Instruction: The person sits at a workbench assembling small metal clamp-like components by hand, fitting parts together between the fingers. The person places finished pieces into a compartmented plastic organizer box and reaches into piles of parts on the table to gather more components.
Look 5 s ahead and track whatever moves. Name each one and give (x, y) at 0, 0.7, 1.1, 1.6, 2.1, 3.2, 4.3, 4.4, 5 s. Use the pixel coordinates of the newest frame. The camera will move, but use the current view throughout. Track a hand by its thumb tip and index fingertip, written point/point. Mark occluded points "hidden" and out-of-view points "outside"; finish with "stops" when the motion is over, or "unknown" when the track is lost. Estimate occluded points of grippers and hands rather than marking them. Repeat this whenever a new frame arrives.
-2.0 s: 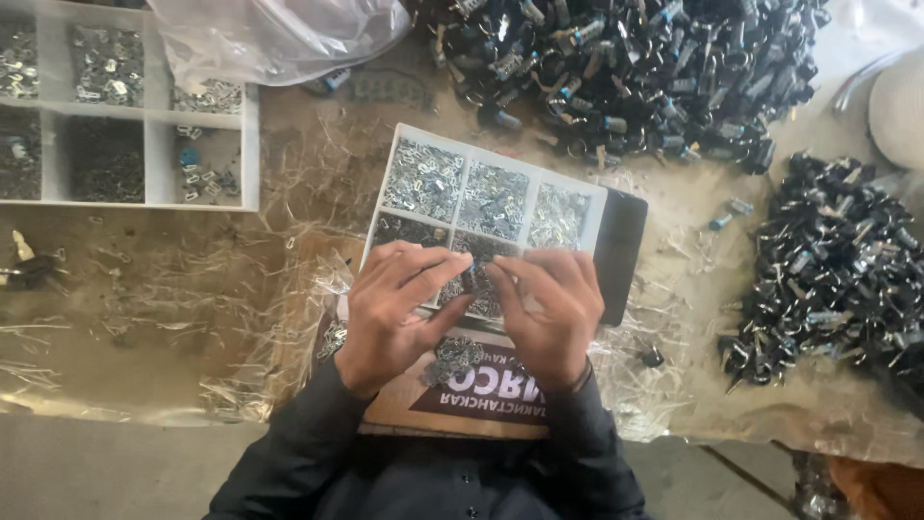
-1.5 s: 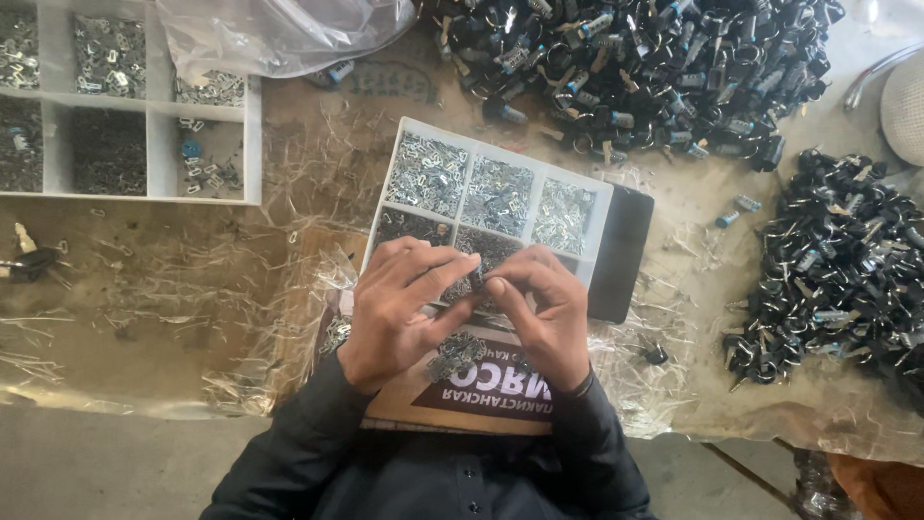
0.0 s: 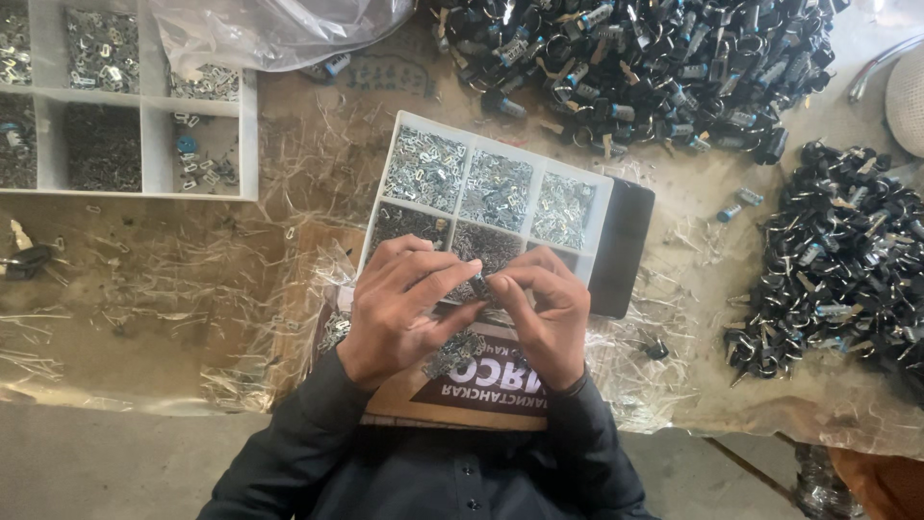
metal lock cylinder with blue end: (479, 285) (481, 287) (478, 286) (477, 271) (480, 273) (479, 278) (480, 285) (481, 286) (479, 328)
left hand: (477, 303)/(474, 264) (479, 304)/(479, 268) (481, 306)/(484, 266) (474, 293)/(474, 247) (479, 294)/(476, 252) (479, 295)/(477, 256) (483, 299)/(476, 263) (480, 301)/(471, 266) (477, 339)/(486, 312)
right hand: (496, 278)/(493, 280) (501, 287)/(497, 282) (490, 292)/(496, 285) (497, 254)/(502, 245) (507, 267)/(508, 260) (489, 275)/(490, 266) (513, 288)/(514, 269) (519, 291)/(517, 272) (480, 335)/(494, 307)

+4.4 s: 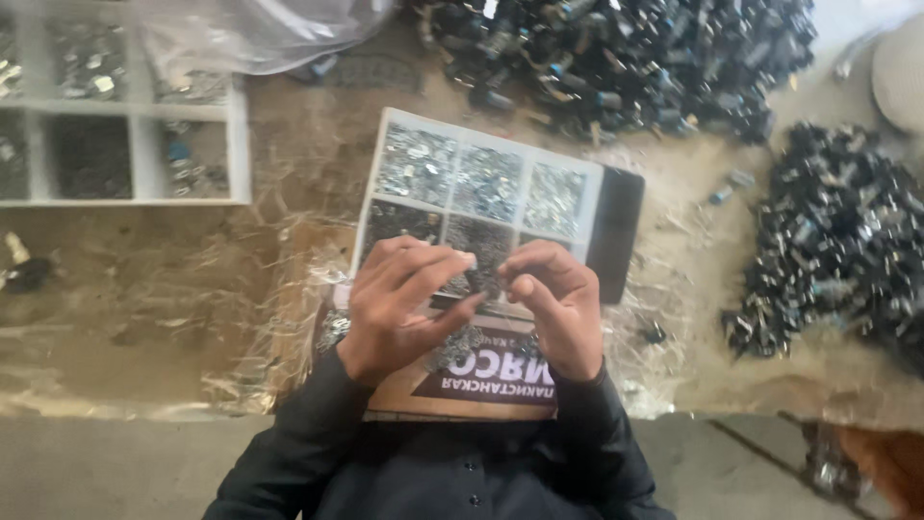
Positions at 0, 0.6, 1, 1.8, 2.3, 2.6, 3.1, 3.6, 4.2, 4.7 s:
metal lock cylinder with blue end: (474, 277) (474, 319) (381, 324) (428, 385) (440, 392) (454, 397) (491, 426) (495, 426) (473, 415) (492, 430)
left hand: (473, 293)/(463, 258) (472, 330)/(479, 303) (401, 349)/(367, 300) (433, 399)/(422, 365) (444, 404)/(435, 369) (454, 413)/(451, 379) (484, 444)/(492, 404) (487, 440)/(504, 406) (471, 436)/(477, 394) (487, 452)/(500, 409)
right hand: (512, 282)/(510, 264) (475, 327)/(487, 298) (470, 406)/(483, 392) (452, 416)/(480, 372) (460, 412)/(476, 388) (476, 431)/(477, 427) (500, 423)/(517, 427) (503, 426)/(508, 420) (484, 415)/(524, 376) (482, 424)/(517, 377)

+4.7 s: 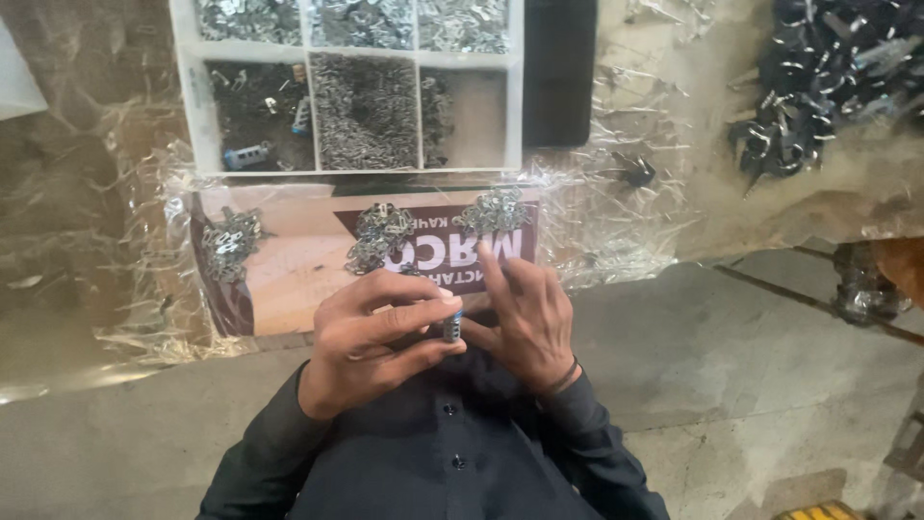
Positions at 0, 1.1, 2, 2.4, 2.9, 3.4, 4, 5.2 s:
metal lock cylinder with blue end: (452, 324) (463, 327) (284, 300) (233, 306) (226, 318) (285, 326) (382, 326) (416, 327)
left hand: (455, 347)/(454, 298) (462, 351)/(456, 302) (303, 322)/(254, 281) (262, 323)/(195, 293) (259, 330)/(189, 302) (313, 342)/(257, 307) (388, 345)/(363, 301) (421, 349)/(402, 306)
right hand: (462, 320)/(487, 261) (483, 310)/(499, 306) (406, 307)/(412, 275) (336, 325)/(327, 291) (312, 316)/(312, 260) (363, 333)/(344, 295) (419, 365)/(420, 348) (440, 325)/(452, 324)

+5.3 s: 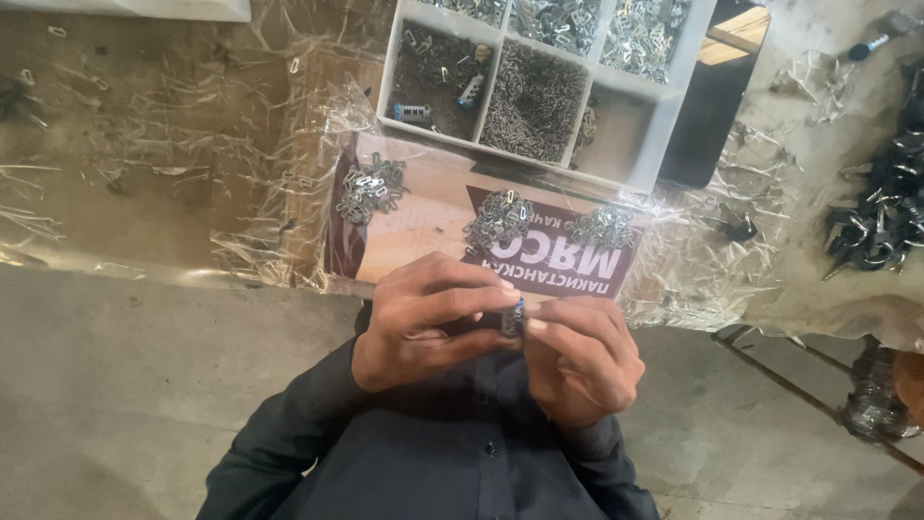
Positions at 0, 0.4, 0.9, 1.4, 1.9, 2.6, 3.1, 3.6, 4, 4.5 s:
metal lock cylinder with blue end: (513, 318) (512, 319) (335, 272) (391, 282) (484, 320) (509, 326) (457, 299) (479, 307) (514, 316) (513, 317)
left hand: (506, 339)/(510, 293) (499, 336)/(511, 293) (358, 295)/(316, 253) (406, 305)/(371, 259) (484, 342)/(478, 294) (503, 349)/(506, 300) (464, 320)/(449, 275) (487, 329)/(477, 283) (506, 339)/(510, 292) (506, 342)/(512, 295)
right hand: (524, 316)/(539, 318) (523, 316)/(533, 298) (398, 280)/(404, 229) (454, 311)/(436, 298) (510, 311)/(519, 300) (521, 325)/(530, 319) (507, 298)/(521, 280) (511, 342)/(515, 331) (527, 340)/(549, 338) (531, 325)/(528, 322)

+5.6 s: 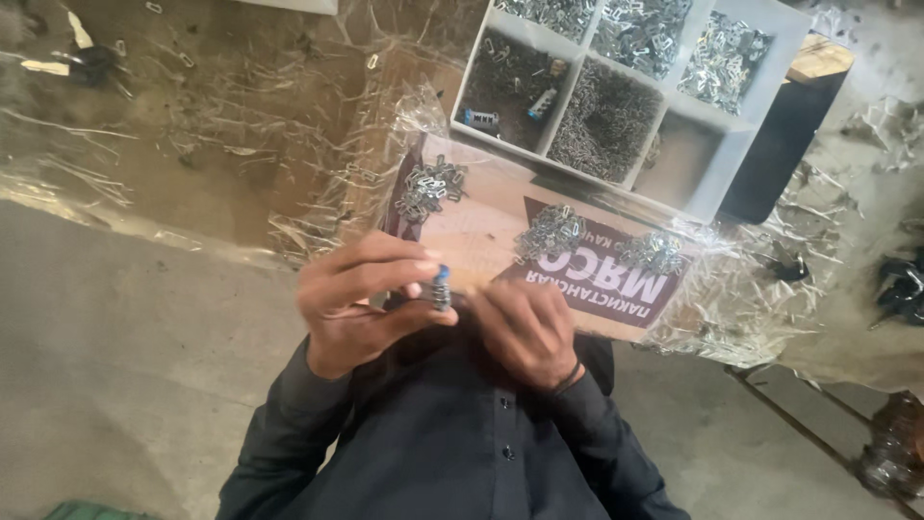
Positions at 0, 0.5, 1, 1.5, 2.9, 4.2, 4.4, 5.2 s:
metal lock cylinder with blue end: (440, 287) (519, 321) (533, 323) hidden (575, 305) outside outside outside
metal lock cylinder with blue end: outside outside outside outside outside outside (683, 268) (629, 215)
left hand: (452, 312)/(428, 265) (516, 341)/(516, 297) (527, 346)/(532, 299) (546, 332)/(576, 317) (546, 315)/(565, 291) (564, 262)/(572, 231) (588, 282)/(631, 268) (608, 246)/(630, 192)
right hand: (479, 305)/(474, 283) (547, 333)/(556, 333) (542, 337)/(547, 337) (674, 311)/(697, 307) (582, 319)/(597, 296) outside (685, 288)/(696, 272) (604, 240)/(620, 194)

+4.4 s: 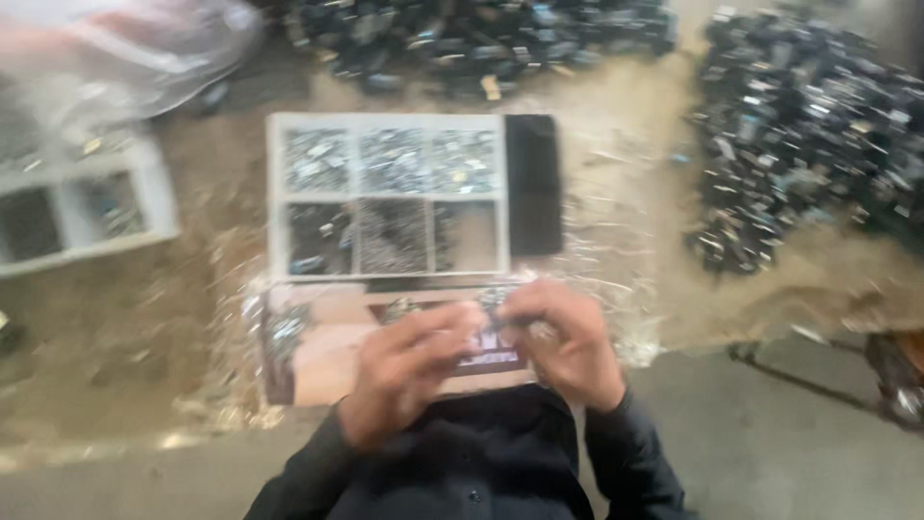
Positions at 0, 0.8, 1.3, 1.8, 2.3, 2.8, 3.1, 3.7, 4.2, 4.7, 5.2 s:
metal lock cylinder with blue end: (491, 316) (428, 298) (384, 239) (396, 255) (401, 262) (401, 258) (404, 260) (396, 256) (392, 257) (402, 261) (403, 264)
left hand: (447, 352)/(461, 331) (426, 324)/(404, 285) (388, 260)/(369, 220) (398, 279)/(379, 238) (408, 282)/(390, 244) (404, 277)/(390, 245) (404, 276)/(388, 245) (399, 276)/(381, 241) (394, 278)/(376, 242) (396, 284)/(388, 247) (402, 283)/(384, 247)
right hand: (520, 327)/(523, 310) (441, 315)/(441, 275) (415, 227)/(416, 216) (420, 254)/(418, 250) (424, 253)/(427, 254) (418, 259)/(419, 249) (430, 253)/(429, 250) (421, 264)/(424, 258) (418, 273)/(415, 257) (424, 277)/(418, 260) (423, 254)/(427, 239)

